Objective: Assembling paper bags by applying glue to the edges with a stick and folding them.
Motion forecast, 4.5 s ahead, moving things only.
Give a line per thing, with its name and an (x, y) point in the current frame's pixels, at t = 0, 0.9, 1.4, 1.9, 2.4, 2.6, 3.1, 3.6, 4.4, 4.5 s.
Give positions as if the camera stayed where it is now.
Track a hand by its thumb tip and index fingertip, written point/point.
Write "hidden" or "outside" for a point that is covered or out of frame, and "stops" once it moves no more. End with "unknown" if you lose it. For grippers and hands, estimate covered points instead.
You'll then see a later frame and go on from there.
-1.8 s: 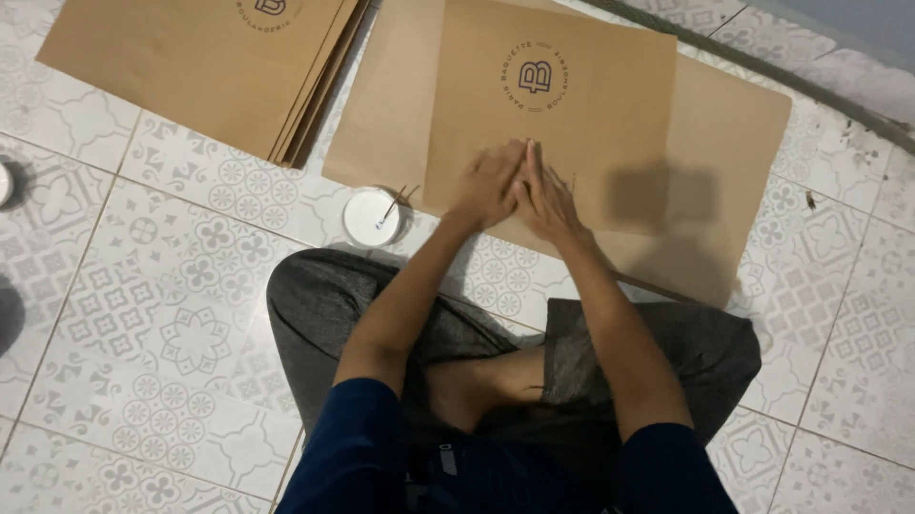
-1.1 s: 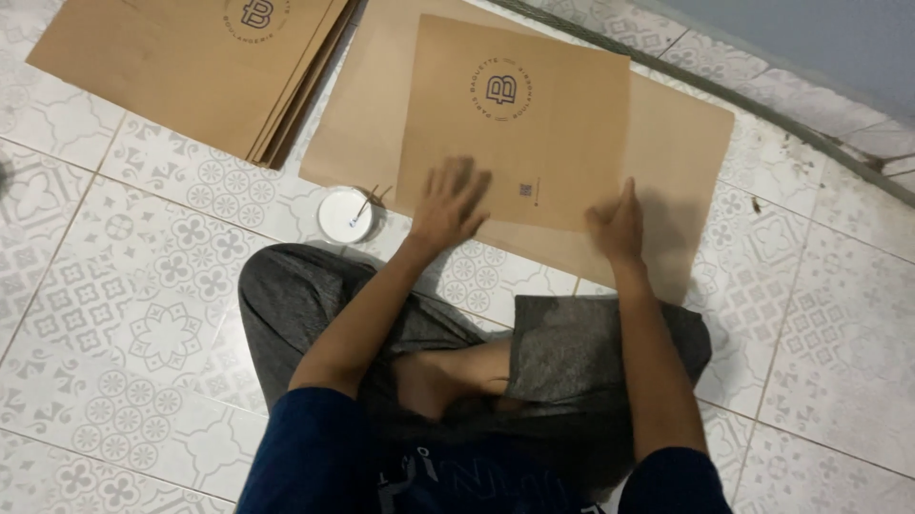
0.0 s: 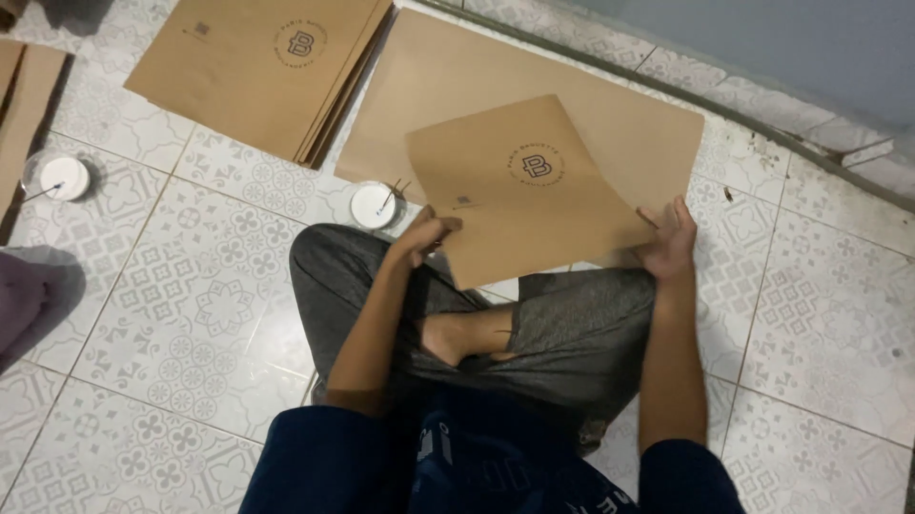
folded brown paper bag with logo: (522, 193) (584, 130) (513, 137) (295, 20) (237, 54) (243, 60) stops
brown paper bag sheet with logo: (500, 79) (500, 79) (500, 79) (500, 79) (500, 79) (500, 79) (500, 79) (516, 152) (527, 152) (532, 149)
left hand: (460, 225)/(442, 213) (478, 177)/(466, 165) (424, 179)/(408, 144) (198, 24)/(164, 9) (301, 135)/(283, 126) (304, 136)/(284, 128) (388, 145)/(378, 124) (552, 274)/(553, 231) (533, 227)/(537, 239) (533, 236)/(538, 244)
right hand: (683, 200)/(649, 211) (594, 205)/(627, 196) (584, 210)/(605, 182) (398, 87)/(408, 81) (308, 102)/(334, 86) (306, 110)/(332, 98) (475, 165)/(474, 167) (615, 249)/(632, 241) (678, 208)/(664, 208) (630, 194)/(634, 194)

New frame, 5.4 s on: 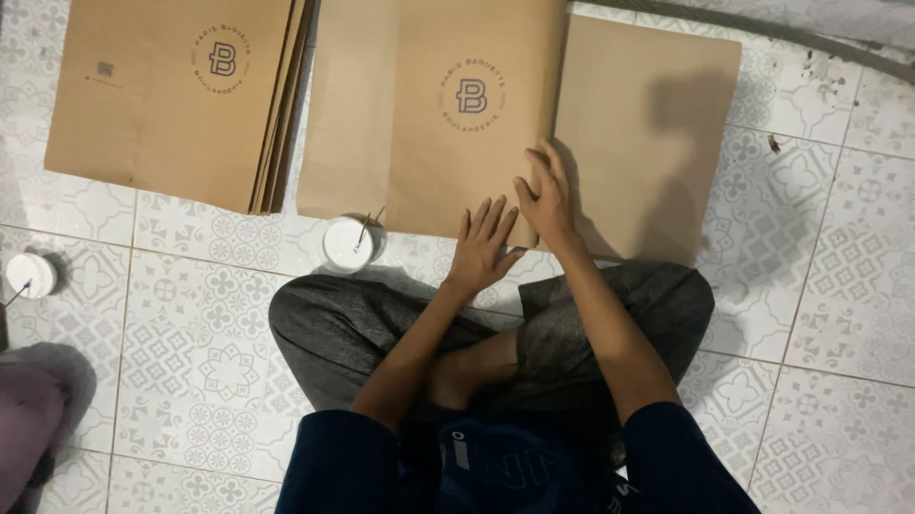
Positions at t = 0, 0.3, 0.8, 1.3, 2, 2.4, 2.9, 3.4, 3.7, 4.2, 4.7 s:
brown paper bag sheet with logo: (436, 117) (443, 117) (448, 120) (443, 117) (436, 101) stops
left hand: (524, 254)/(516, 208) (542, 251)/(542, 212) (559, 250)/(558, 213) (555, 249)/(553, 224) (552, 219)/(551, 218) (553, 217)/(554, 215) (554, 224)/(557, 211) (548, 234)/(553, 221) (542, 244)/(549, 234) (545, 248)/(547, 240) (544, 246)/(551, 233)
right hand: (516, 179)/(526, 151) (541, 180)/(556, 148) (556, 195)/(568, 151) (551, 209)/(577, 171) (550, 194)/(551, 196) (553, 195)/(562, 177) (554, 208)/(557, 192) (538, 199)/(553, 171) (539, 208)/(547, 187) (543, 177)/(559, 152) (555, 108)/(572, 85)

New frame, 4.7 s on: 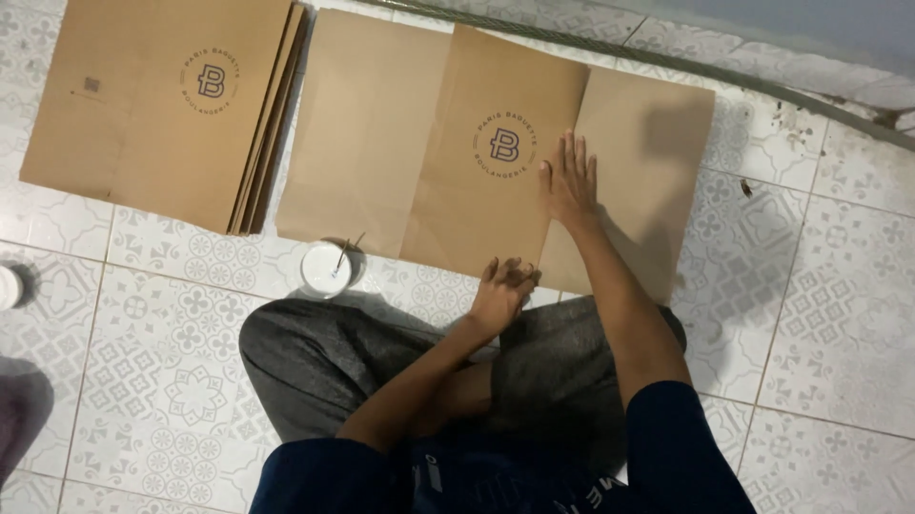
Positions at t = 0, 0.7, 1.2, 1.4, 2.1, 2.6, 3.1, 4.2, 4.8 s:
brown paper bag sheet with logo: (433, 146) (437, 144) (429, 146) (429, 148) (488, 163) (498, 184) (529, 170) (545, 169) (548, 175)
left hand: (531, 293)/(537, 280) (520, 283)/(531, 265) (529, 279)/(529, 270) (531, 279)/(528, 277) (443, 248)/(404, 214) (430, 254)/(419, 232) (509, 253)/(492, 196) (476, 208)/(465, 197) (474, 222)/(467, 221)
right hand: (545, 161)/(562, 139) (559, 99)/(582, 70) (531, 195)/(552, 166) (528, 231)/(539, 195) (632, 218)/(628, 214) (497, 251)/(501, 245) (535, 193)/(515, 199) (517, 195)/(530, 158) (451, 185)/(446, 151)

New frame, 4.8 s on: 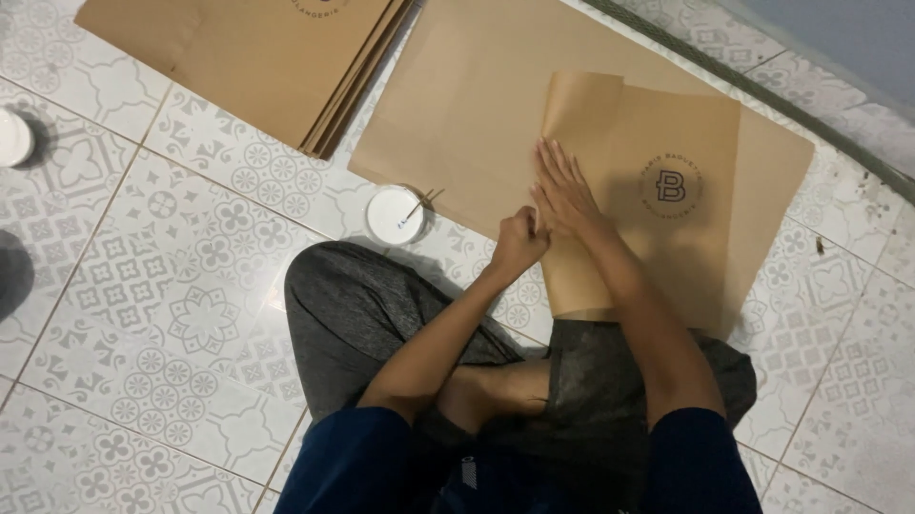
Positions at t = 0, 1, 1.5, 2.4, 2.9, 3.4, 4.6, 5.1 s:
brown paper bag sheet with logo: (640, 200) (632, 200) (616, 210) (622, 162) (640, 168) (645, 177) (665, 178) (643, 188)
left hand: (547, 229)/(537, 226) (546, 215)/(547, 217) (517, 185)/(519, 185) (534, 195)/(529, 194) (569, 207)/(560, 213) (583, 225)/(586, 222) (546, 205)/(551, 205) (525, 219)/(529, 221)
right hand: (534, 186)/(536, 150) (554, 245)/(551, 244) (544, 266)/(540, 263) (626, 233)/(620, 227) (596, 229)/(592, 226) (604, 225)/(604, 226) (626, 230)/(626, 226) (607, 267)/(613, 259)

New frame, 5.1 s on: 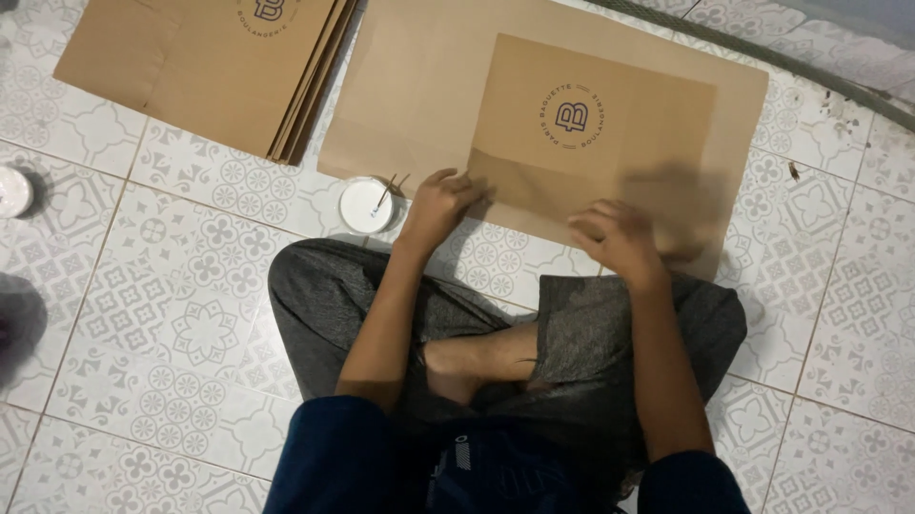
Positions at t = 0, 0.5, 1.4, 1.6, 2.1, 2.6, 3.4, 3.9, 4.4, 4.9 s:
brown paper bag sheet with logo: (589, 146) (588, 117) (584, 125) (584, 126) (580, 119) (556, 125) (556, 130) (558, 129) (576, 104) (569, 117)
left hand: (481, 193)/(485, 194) (474, 180)/(472, 178) (477, 182)/(456, 150) (477, 188)/(451, 145) (468, 156)/(455, 135) (463, 147)/(465, 147) (455, 138)/(461, 140) (468, 176)/(469, 175) (474, 185)/(482, 174) (496, 182)/(492, 172)
right hand: (571, 229)/(575, 221) (546, 208)/(545, 194) (526, 206)/(520, 197) (524, 206)/(525, 199) (546, 181)/(549, 181) (570, 179)/(577, 174) (594, 173)/(609, 168) (603, 192)/(610, 188) (594, 197)/(599, 202) (526, 186)/(520, 166)

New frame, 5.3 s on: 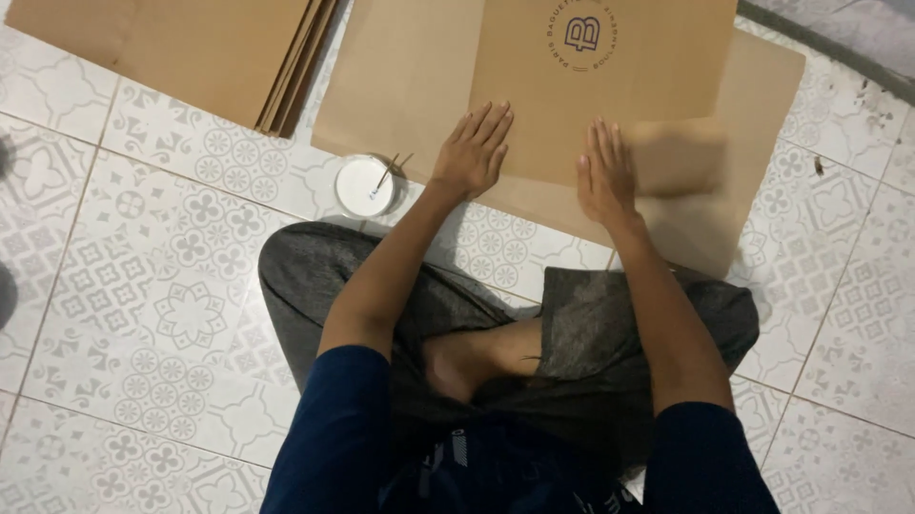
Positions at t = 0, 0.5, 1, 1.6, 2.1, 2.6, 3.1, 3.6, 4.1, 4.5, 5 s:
left hand: (505, 145)/(509, 114) (491, 151)/(499, 125) (483, 161)/(498, 130) (480, 158)/(494, 129) (476, 158)/(496, 125) (471, 156)/(493, 122) (470, 154)/(490, 120) (465, 151)/(489, 118) (468, 135)/(491, 119) (470, 146)/(491, 119) (465, 141)/(484, 110)
right hand: (582, 157)/(589, 125) (569, 171)/(572, 139) (568, 182)/(561, 150) (556, 183)/(530, 133) (530, 174)/(514, 139) (495, 167)/(493, 124) (472, 160)/(488, 116) (501, 154)/(497, 120) (471, 153)/(499, 122) (451, 153)/(497, 118) (587, 170)/(612, 137)

